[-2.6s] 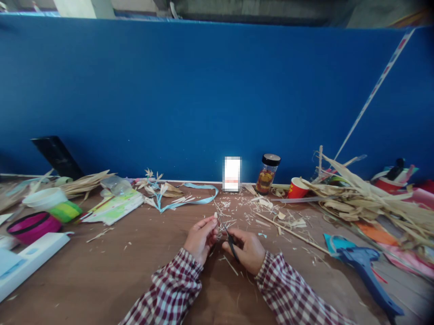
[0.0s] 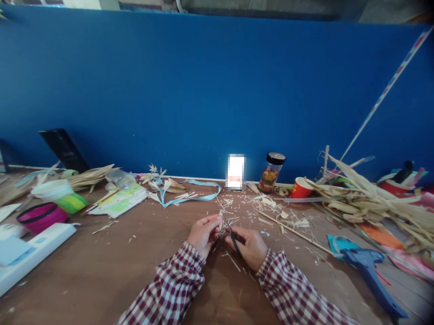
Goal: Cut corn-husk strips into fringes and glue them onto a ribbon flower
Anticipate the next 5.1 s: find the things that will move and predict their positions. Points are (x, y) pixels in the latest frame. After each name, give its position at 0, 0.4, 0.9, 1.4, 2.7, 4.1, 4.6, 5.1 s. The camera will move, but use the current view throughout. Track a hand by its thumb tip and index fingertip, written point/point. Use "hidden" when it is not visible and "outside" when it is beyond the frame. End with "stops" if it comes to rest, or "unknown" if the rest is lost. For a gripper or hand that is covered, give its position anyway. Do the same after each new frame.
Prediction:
small pale corn-husk strip: (221, 217) (220, 217) (218, 216) (201, 202) hidden (197, 193) stops
left hand: (220, 218)/(221, 217) (219, 218)/(220, 217) (219, 218)/(217, 216) (201, 204)/(200, 203) (181, 195)/(183, 195) (223, 215)/(220, 216) stops
right hand: (229, 238)/(226, 240) (229, 238)/(227, 241) (231, 234)/(227, 228) (232, 231)/(228, 225) (230, 232)/(226, 228) (229, 236)/(226, 235) stops

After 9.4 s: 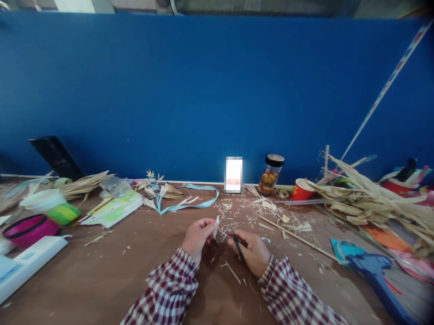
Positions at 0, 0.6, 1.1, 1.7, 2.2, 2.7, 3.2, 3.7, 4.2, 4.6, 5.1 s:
right hand: (230, 241)/(226, 236) (230, 240)/(224, 233) (229, 241)/(225, 235) (227, 248)/(222, 243) (227, 246)/(222, 240) (227, 247)/(222, 241) (228, 244)/(222, 241) (228, 244)/(222, 242) (229, 245)/(223, 245) (229, 244)/(224, 247) (230, 241)/(226, 236)

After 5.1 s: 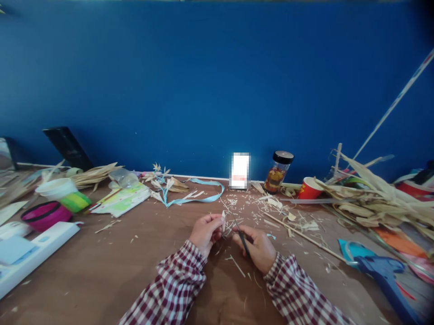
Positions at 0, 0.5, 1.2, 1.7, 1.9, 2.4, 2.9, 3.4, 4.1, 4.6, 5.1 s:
small pale corn-husk strip: (224, 218) (224, 218) (225, 220) (224, 218) (222, 219) (232, 226) (233, 225) (229, 218) (223, 215) stops
left hand: (226, 218)/(223, 218) (226, 218)/(224, 218) (226, 219)/(226, 219) (226, 218)/(223, 218) (223, 217)/(220, 211) (232, 224)/(227, 221) (234, 229)/(237, 224) (229, 220)/(229, 217) stops
right hand: (235, 236)/(230, 230) (233, 240)/(228, 236) (232, 240)/(228, 238) (233, 236)/(228, 232) (234, 235)/(230, 229) (234, 237)/(229, 233) (235, 234)/(230, 228) (235, 235)/(230, 228) (232, 241)/(230, 240) stops

